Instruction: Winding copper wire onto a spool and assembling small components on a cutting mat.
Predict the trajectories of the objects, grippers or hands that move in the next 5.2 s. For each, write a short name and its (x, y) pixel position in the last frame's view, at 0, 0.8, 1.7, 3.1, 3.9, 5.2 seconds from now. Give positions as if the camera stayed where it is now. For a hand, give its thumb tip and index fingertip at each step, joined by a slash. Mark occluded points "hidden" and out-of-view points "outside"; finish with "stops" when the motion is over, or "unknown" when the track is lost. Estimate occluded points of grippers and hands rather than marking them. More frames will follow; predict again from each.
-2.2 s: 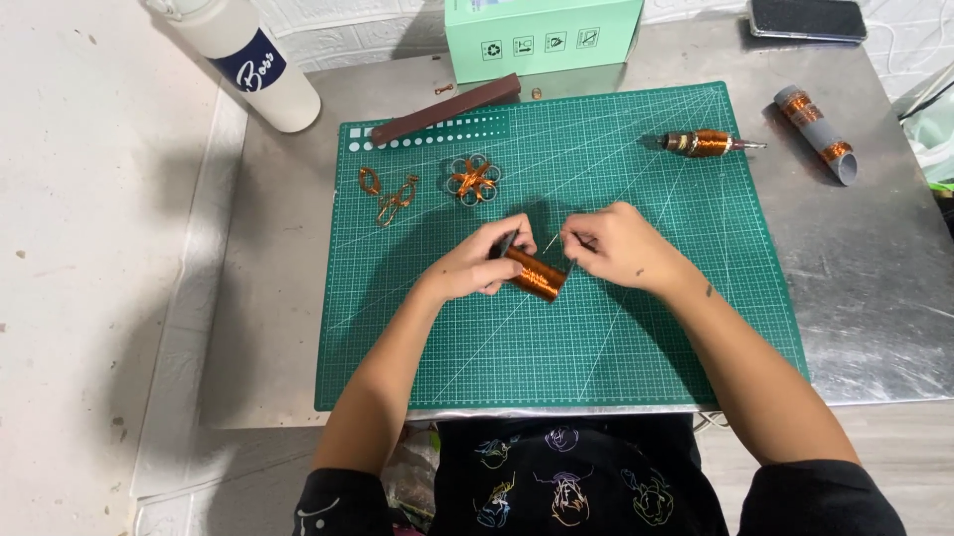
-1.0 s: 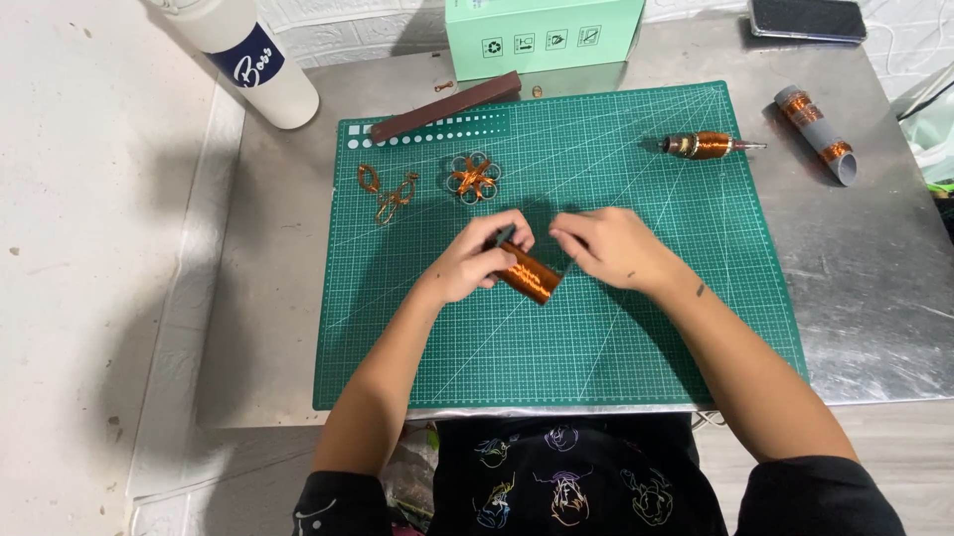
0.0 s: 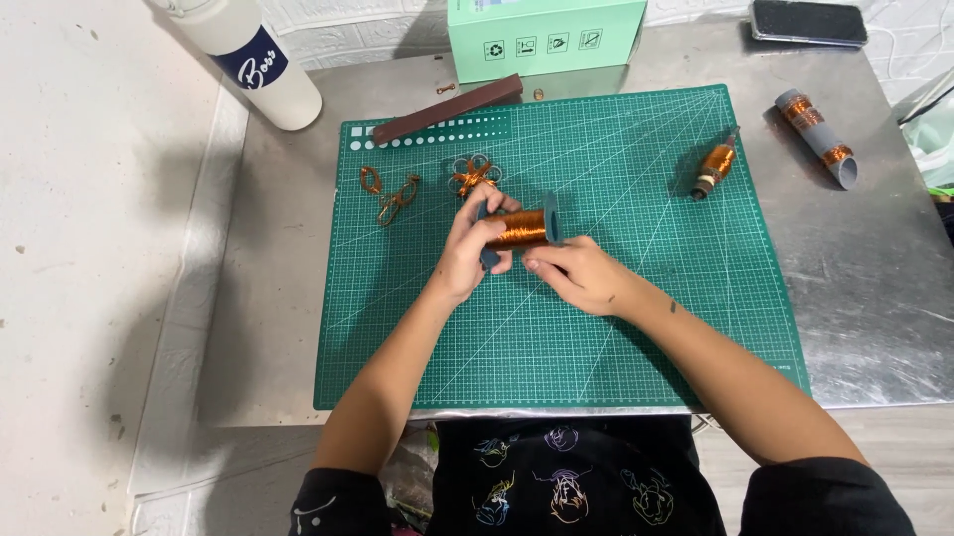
blue spool of copper wire: (517, 229) (523, 269) (514, 235) (514, 271) (506, 218) (543, 226)
copper-wound motor armature: (715, 165) (710, 170) (703, 176) (699, 175) (682, 189) (682, 189)
left hand: (507, 219)/(501, 209) (512, 260)/(514, 246) (500, 226)/(496, 211) (511, 244)/(519, 252) (480, 196)/(494, 198) (538, 224)/(549, 207)
right hand: (534, 259)/(533, 280) (563, 222)/(564, 230) (541, 249)/(539, 268) (556, 226)/(558, 233) (534, 239)/(530, 255) (547, 235)/(580, 255)

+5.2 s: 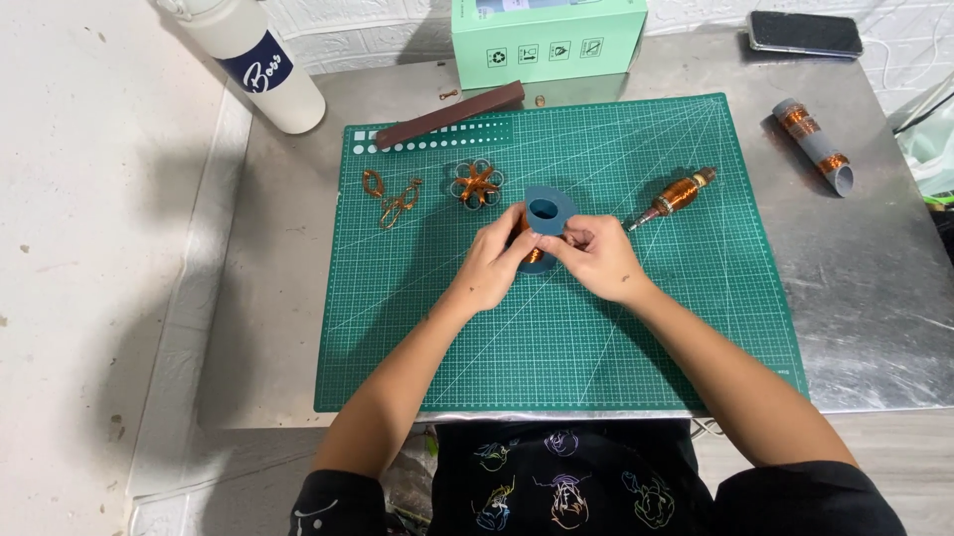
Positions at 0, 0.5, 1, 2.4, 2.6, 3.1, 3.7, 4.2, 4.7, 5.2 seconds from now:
blue spool of copper wire: (541, 231) (532, 235) (524, 233) (521, 239) (515, 234) (494, 220) (455, 200) (319, 166) (167, 221) (224, 203)
copper-wound motor armature: (677, 195) (677, 195) (677, 195) (677, 195) (677, 195) (676, 194) (672, 186) (707, 165) (725, 160) (707, 151)
left hand: (536, 228)/(547, 211) (544, 242)/(545, 226) (539, 246)/(540, 217) (542, 248)/(529, 216) (534, 242)/(529, 226) (515, 224)/(510, 206) (478, 207)/(472, 191) (339, 158)/(334, 170) (158, 204)/(168, 210) (236, 185)/(238, 187)
right hand: (545, 240)/(577, 259) (540, 232)/(558, 252) (553, 233)/(552, 238) (554, 239)/(552, 232) (560, 232)/(550, 221) (711, 197)/(677, 166) (701, 185)/(682, 167) (738, 175)/(723, 151) (766, 175)/(746, 149) (744, 160)/(722, 132)

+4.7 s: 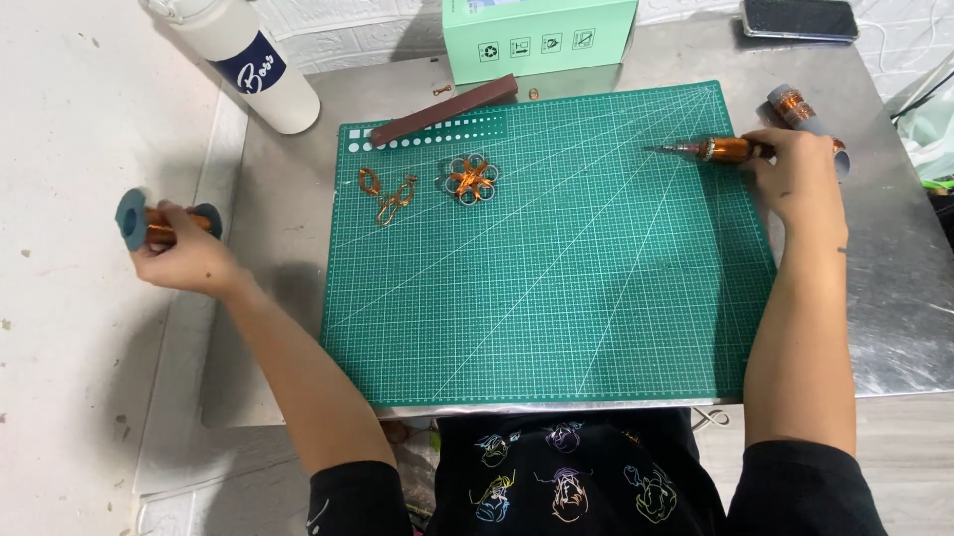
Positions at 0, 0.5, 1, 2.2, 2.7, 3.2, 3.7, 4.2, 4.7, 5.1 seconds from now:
blue spool of copper wire: (167, 223) (221, 203) (473, 200) (527, 236) (524, 256) (534, 267) (511, 199) (515, 222) (535, 262) (506, 199)
copper-wound motor armature: (721, 149) (703, 140) (692, 159) stops
left hand: (158, 207)/(168, 212) (233, 186)/(234, 187) (487, 224)/(483, 194) (537, 266)/(530, 211) (528, 284)/(542, 239) (527, 292)/(540, 236) (514, 218)/(491, 189) (522, 248)/(508, 213) (528, 281)/(527, 252) (512, 216)/(488, 195)
right hand: (764, 162)/(744, 137) (741, 148)/(719, 120) (602, 196)/(578, 171) (546, 240)/(554, 245) (551, 242)/(549, 241) (563, 217)/(567, 216) (545, 248)/(542, 247) (559, 229)/(549, 234) (566, 223)/(561, 219) (537, 254)/(535, 252)

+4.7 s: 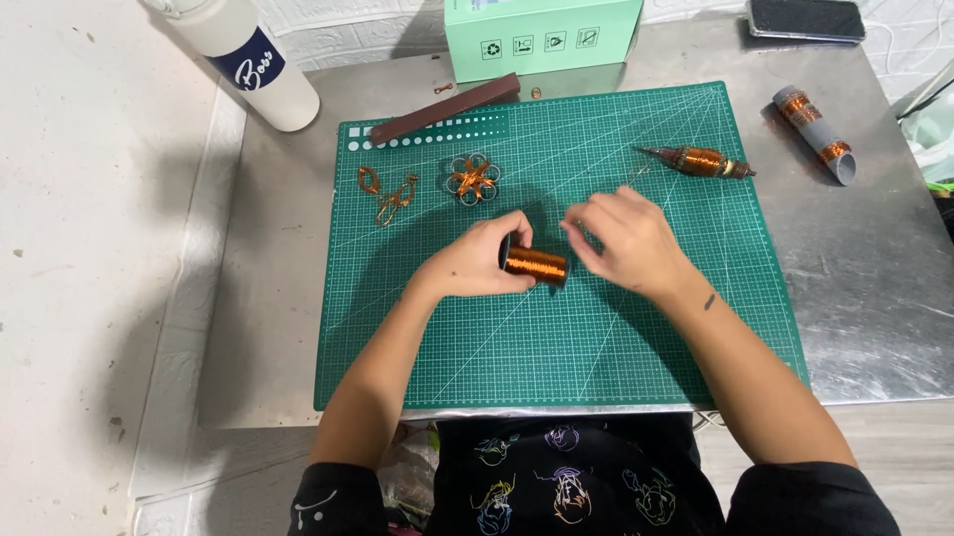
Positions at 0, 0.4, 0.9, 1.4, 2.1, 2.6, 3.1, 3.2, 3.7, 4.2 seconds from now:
blue spool of copper wire: (535, 264) (506, 199) (528, 266) (524, 220) (529, 254) (534, 246) (524, 236) (519, 228) (520, 233) (521, 237)
left hand: (528, 283)/(527, 253) (512, 216)/(488, 194) (528, 280)/(530, 257) (525, 236)/(510, 216) (531, 268)/(534, 247) (540, 260)/(540, 230) (525, 254)/(521, 238) (526, 246)/(520, 226) (535, 243)/(540, 226) (544, 249)/(543, 241)
right hand: (568, 224)/(562, 220) (537, 255)/(536, 253) (559, 223)/(553, 222) (556, 238)/(553, 234) (557, 226)/(548, 223) (554, 240)/(554, 235) (545, 259)/(547, 260) (546, 255)/(547, 256) (555, 242)/(557, 244) (556, 243)/(554, 228)

